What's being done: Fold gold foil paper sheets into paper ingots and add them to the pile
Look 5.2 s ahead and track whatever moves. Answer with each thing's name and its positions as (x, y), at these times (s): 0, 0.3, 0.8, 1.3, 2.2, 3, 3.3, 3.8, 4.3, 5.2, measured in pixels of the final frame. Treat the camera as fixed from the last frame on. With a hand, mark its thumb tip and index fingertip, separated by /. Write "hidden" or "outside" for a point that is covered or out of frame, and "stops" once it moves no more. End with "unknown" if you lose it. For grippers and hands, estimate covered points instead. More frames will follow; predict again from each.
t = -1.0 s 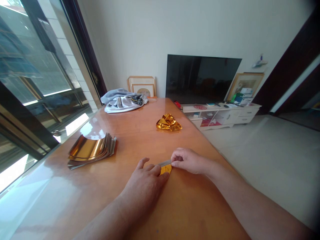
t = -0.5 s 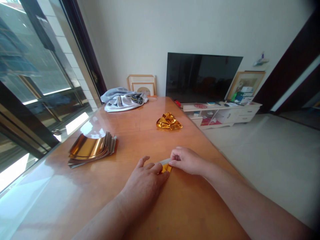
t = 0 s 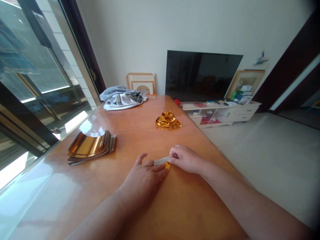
folded gold foil paper: (165, 163) (166, 163) (164, 169) (165, 169) (165, 168) (162, 169) (163, 170) (162, 170) (161, 169) (165, 175)
left hand: (162, 178)/(171, 174) (164, 178)/(171, 174) (156, 173)/(165, 165) (162, 173)/(165, 166) (165, 174)/(166, 176) (158, 169)/(161, 162) (157, 170)/(157, 170) (156, 167)/(156, 167) (155, 169)/(153, 169) (160, 179)/(161, 173)
right hand: (170, 160)/(173, 160) (175, 156)/(174, 155) (170, 166)/(172, 167) (169, 173)/(171, 168) (170, 162)/(169, 163) (171, 164)/(170, 165) (171, 165)/(171, 166) (168, 162)/(172, 166) (168, 163)/(168, 164) (174, 173)/(172, 174)

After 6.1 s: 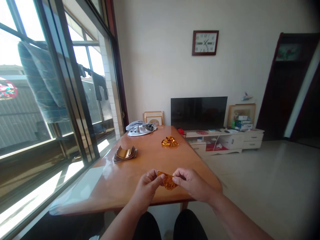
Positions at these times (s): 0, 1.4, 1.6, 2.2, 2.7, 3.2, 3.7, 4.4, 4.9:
folded gold foil paper: (168, 181) (169, 193) (168, 193) (164, 186) (162, 184) (161, 182) (161, 185) (163, 187) (164, 192)
left hand: (165, 176)/(166, 181) (161, 185)/(160, 189) (161, 185)/(160, 189) (161, 183)/(160, 184) (161, 182)/(159, 182) (161, 180)/(158, 183) (160, 180)/(158, 184) (160, 181)/(163, 181) (160, 181)/(161, 186)
right hand: (174, 180)/(176, 183) (171, 188)/(175, 194) (171, 189)/(174, 195) (168, 186)/(168, 191) (166, 186)/(168, 194) (165, 186)/(167, 194) (165, 187)/(164, 193) (167, 188)/(166, 194) (167, 189)/(170, 196)

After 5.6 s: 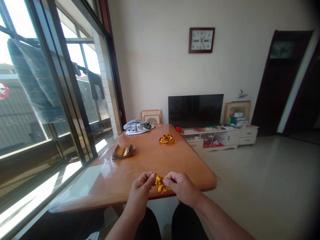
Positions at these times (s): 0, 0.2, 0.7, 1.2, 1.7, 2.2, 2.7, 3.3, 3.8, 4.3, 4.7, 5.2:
folded gold foil paper: (161, 184) (162, 183) (164, 186) (166, 184) (165, 175) (164, 171) stops
left hand: (156, 175)/(157, 181) (155, 176)/(155, 180) (166, 187)/(170, 189) (166, 179)/(165, 186) (164, 175)/(165, 179) (165, 176)/(167, 173) (164, 176)/(166, 173) (163, 176)/(163, 172) stops
right hand: (165, 181)/(167, 186) (166, 182)/(167, 186) (168, 187)/(167, 190) (169, 176)/(167, 177) (171, 174)/(171, 175) (170, 175)/(169, 174) (168, 174)/(166, 173) (168, 175)/(167, 174) (168, 174)/(166, 171) (168, 173)/(166, 170) (168, 173)/(166, 174) (166, 171)/(166, 173)

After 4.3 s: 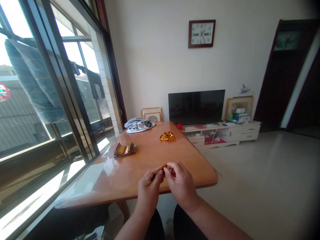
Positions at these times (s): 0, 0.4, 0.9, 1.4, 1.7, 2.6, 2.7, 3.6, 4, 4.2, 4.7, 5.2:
folded gold foil paper: (164, 167) (164, 167) (164, 167) (164, 166) (165, 166) (173, 173) (174, 175) (169, 177) (170, 183) stops
left hand: (163, 173)/(164, 169) (163, 173)/(163, 169) (163, 173)/(164, 168) (164, 172)/(165, 168) (163, 172)/(164, 168) (175, 177)/(175, 174) (175, 177)/(176, 175) (170, 178)/(171, 181) (169, 179)/(169, 188) (168, 179)/(167, 188) stops
right hand: (169, 169)/(166, 167) (169, 170)/(167, 171) (167, 168)/(167, 170) (168, 169)/(169, 168) (166, 170)/(166, 171) (177, 169)/(177, 171) (177, 170)/(177, 171) (171, 168)/(172, 175) (171, 170)/(171, 176) (173, 169)/(171, 175) (175, 170)/(172, 176) (174, 172)/(173, 180)

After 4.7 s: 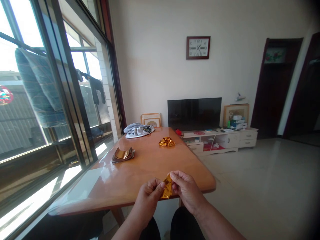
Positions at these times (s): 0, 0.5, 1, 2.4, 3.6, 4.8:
folded gold foil paper: (167, 187) (168, 189) (169, 183) (165, 179) (165, 176) (164, 177)
left hand: (167, 182)/(164, 194) (168, 183)/(165, 194) (157, 182)/(162, 188) (156, 181)/(156, 178) (159, 180)/(157, 175) (161, 182)/(159, 176)
right hand: (173, 174)/(171, 180) (173, 176)/(172, 184) (179, 174)/(176, 178) (176, 183)/(173, 174) (174, 177)/(171, 173) (171, 181)/(168, 174)

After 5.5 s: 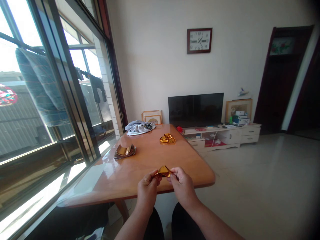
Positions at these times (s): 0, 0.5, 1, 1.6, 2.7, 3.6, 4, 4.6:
right hand: (170, 175)/(169, 172) (171, 173)/(169, 171) (170, 174)/(170, 176) (172, 173)/(169, 172) (172, 176)/(170, 165) (174, 174)/(170, 168) (173, 175)/(169, 166) (172, 176)/(170, 164)

